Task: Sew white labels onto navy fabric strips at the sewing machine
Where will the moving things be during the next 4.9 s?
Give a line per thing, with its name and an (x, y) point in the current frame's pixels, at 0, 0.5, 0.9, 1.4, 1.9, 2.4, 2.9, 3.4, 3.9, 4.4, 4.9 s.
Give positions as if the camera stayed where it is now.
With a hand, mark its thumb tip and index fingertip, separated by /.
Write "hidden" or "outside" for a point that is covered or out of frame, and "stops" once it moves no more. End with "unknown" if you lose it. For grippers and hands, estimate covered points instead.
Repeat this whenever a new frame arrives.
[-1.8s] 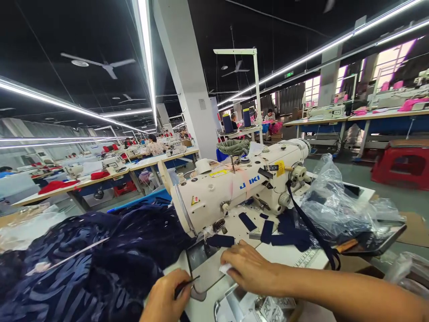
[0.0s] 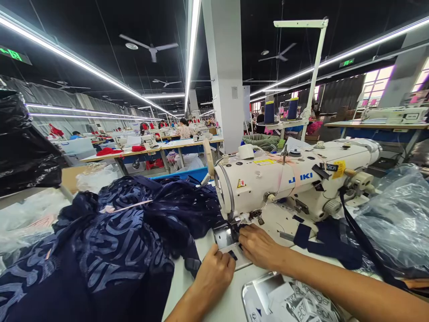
navy fabric strip: (233, 256) (239, 251) (240, 252) (236, 255) (240, 240) (240, 240) (240, 239) (241, 234) (236, 235) stops
navy garment strap: (193, 264) (197, 261) (197, 261) (196, 260) (207, 250) (208, 248) (208, 248) (208, 245) (212, 228) (213, 230) hidden
left hand: (229, 257)/(227, 269) (232, 256)/(237, 254) (234, 256)/(237, 253) (231, 258)/(230, 267) (236, 253)/(244, 257) (235, 251)/(245, 254) (236, 247)/(245, 249) (237, 242)/(244, 245) (222, 247)/(236, 242) (225, 253)/(235, 242) (219, 244)/(234, 235)
right hand: (244, 245)/(242, 249) (244, 245)/(245, 253) (244, 246)/(243, 252) (252, 267)/(241, 260) (253, 240)/(239, 239) (254, 238)/(238, 236) (254, 236)/(237, 233) (250, 234)/(236, 231) (249, 250)/(238, 242) (247, 251)/(237, 241) (244, 249)/(236, 236)

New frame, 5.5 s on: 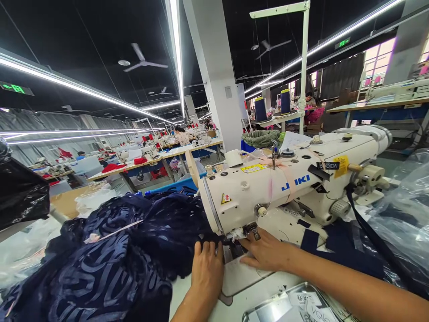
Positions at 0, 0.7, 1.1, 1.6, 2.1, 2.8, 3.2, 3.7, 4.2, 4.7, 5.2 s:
navy fabric strip: (236, 250) (238, 248) (239, 247) (239, 247) (228, 246) (212, 244) (220, 252) (194, 268) (189, 261) (196, 275) (244, 309)
white printed label: hidden hidden hidden hidden hidden hidden hidden (189, 282) (188, 278) (190, 299) hidden
navy garment strap: hidden hidden hidden hidden hidden hidden (212, 246) hidden hidden hidden (208, 270)
left hand: (217, 255)/(221, 244) (222, 248)/(228, 243) (221, 248)/(228, 240) (219, 245)/(225, 238) (210, 225)/(214, 225) (211, 255)/(214, 267) (215, 269)/(218, 290) (191, 270)/(195, 276) (184, 273)/(191, 274) (194, 284)/(195, 293) (222, 313)/(229, 316)
right hand: (243, 262)/(241, 243) (258, 254)/(250, 256) (258, 251)/(252, 257) (253, 243)/(248, 247) (261, 225)/(260, 230) (280, 248)/(281, 253) (227, 256)/(227, 262) (209, 267)/(212, 278) (203, 255)/(200, 263) (235, 281)/(233, 290) (255, 264)/(267, 275)

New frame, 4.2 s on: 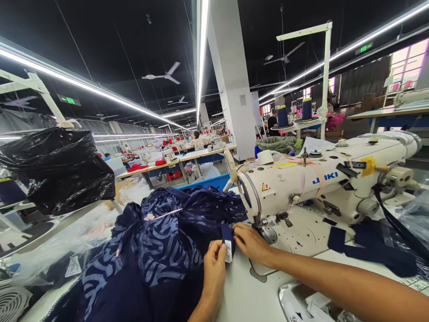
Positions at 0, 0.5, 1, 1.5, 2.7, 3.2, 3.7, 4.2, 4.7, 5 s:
navy fabric strip: (227, 239) (238, 246) (280, 277) (271, 283) (270, 280) (271, 279) (256, 269) (259, 269) (254, 266) (252, 264)
white printed label: (228, 251) (236, 263) hidden hidden hidden hidden hidden hidden hidden hidden
small gray metal blade: hidden hidden (290, 242) (257, 260) (255, 268) (259, 256) (262, 269) (260, 253) (261, 274) (260, 273)
navy garment strap: hidden hidden (245, 246) (240, 248) (240, 247) (240, 247) (239, 246) (238, 246) (237, 248) (236, 250)
left hand: (228, 244)/(230, 248) (239, 251)/(238, 260) (262, 276)/(266, 283) (251, 284)/(261, 281) (251, 278)/(260, 276) (249, 280)/(258, 276) (248, 282)/(256, 277) (241, 272)/(251, 274) (243, 279)/(250, 278) (243, 284)/(253, 282)
right hand: (236, 237)/(235, 243) (269, 256)/(268, 263) (288, 243)/(299, 253) (265, 265)/(251, 261) (269, 271)/(257, 274) (267, 259)/(255, 258) (268, 270)/(277, 276) (268, 255)/(273, 265) (268, 271)/(264, 278) (266, 268)/(262, 277)

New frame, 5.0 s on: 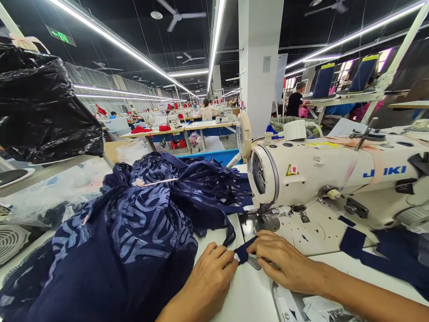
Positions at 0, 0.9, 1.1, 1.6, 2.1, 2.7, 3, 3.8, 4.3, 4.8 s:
navy fabric strip: (246, 250) (239, 253) (245, 251) (269, 274) (253, 253) (250, 252) (252, 254) (252, 257) stops
white printed label: hidden hidden (233, 257) (244, 238) (243, 216) hidden hidden hidden hidden hidden
small gray metal blade: (253, 261) (238, 244) (250, 231) (269, 286) (277, 259) (258, 226) (260, 231) (259, 239) stops
navy garment strap: (230, 233) (229, 233) (230, 231) hidden hidden (244, 219) stops
left hand: (232, 269)/(243, 268) (229, 265)/(239, 268) (222, 259)/(235, 264) (229, 242)/(229, 232) (253, 238)/(249, 247) (255, 239)/(257, 242) (259, 239)/(262, 246) (257, 243)/(259, 255) (258, 243)/(255, 256) (254, 240)/(252, 254)
right hand: (262, 258)/(255, 266) (240, 245)/(239, 246) (251, 236)/(259, 245) (275, 285)/(277, 289) (284, 264)/(291, 273) (263, 227)/(251, 222) (263, 231)/(249, 226) (263, 241)/(249, 236) (263, 242)/(251, 238) (264, 241)/(252, 233)

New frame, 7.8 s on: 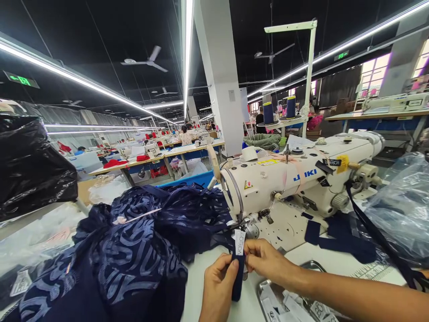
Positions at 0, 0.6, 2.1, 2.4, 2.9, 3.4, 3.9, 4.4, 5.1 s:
navy fabric strip: (238, 270) (237, 268) (233, 276) (231, 267) (230, 270) (221, 258) (235, 266) (238, 268) (234, 262)
white printed label: (240, 242) (239, 242) (235, 237) (235, 241) (238, 243) (241, 246) (244, 249) (250, 253) hidden
left hand: (240, 260)/(246, 269) (241, 261)/(247, 269) (238, 260)/(239, 264) (236, 258)/(237, 267) (237, 264)/(242, 274) (227, 249)/(228, 267) (246, 264)/(243, 276) (250, 268)/(244, 284) (243, 265)/(244, 275)
right hand: (245, 262)/(246, 266) (244, 262)/(246, 268) (242, 256)/(234, 257) (242, 261)/(240, 267) (241, 270)/(246, 277) unknown

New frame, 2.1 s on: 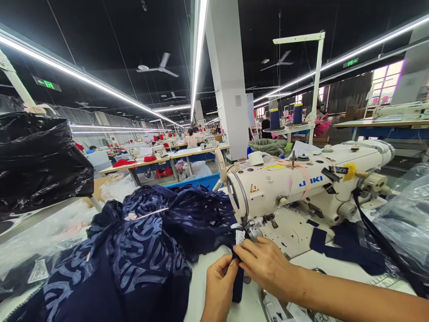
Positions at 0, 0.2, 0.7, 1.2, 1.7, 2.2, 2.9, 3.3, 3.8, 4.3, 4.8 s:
navy fabric strip: (238, 276) (236, 267) (235, 270) (226, 258) (240, 266) (243, 268) (239, 263) (238, 270) (244, 279) (245, 274) (240, 281)
white printed label: (240, 238) (241, 242) (243, 245) (246, 248) (249, 251) (255, 255) hidden hidden hidden hidden hidden
navy garment strap: (226, 240) (226, 241) (230, 246) (230, 244) (231, 242) (232, 246) (232, 242) (227, 242) (229, 242) (230, 241) (226, 245)
left hand: (243, 260)/(244, 265) (241, 259)/(242, 268) (242, 265)/(246, 275) (233, 250)/(233, 267) (251, 264)/(248, 277) (255, 269)/(248, 285) (248, 266)/(249, 276) (243, 265)/(242, 273) (234, 263)/(239, 274) (234, 266)/(239, 272) (225, 270)/(229, 280)
right hand: (247, 257)/(239, 258) (248, 262)/(245, 268) (246, 270)/(251, 277) unknown

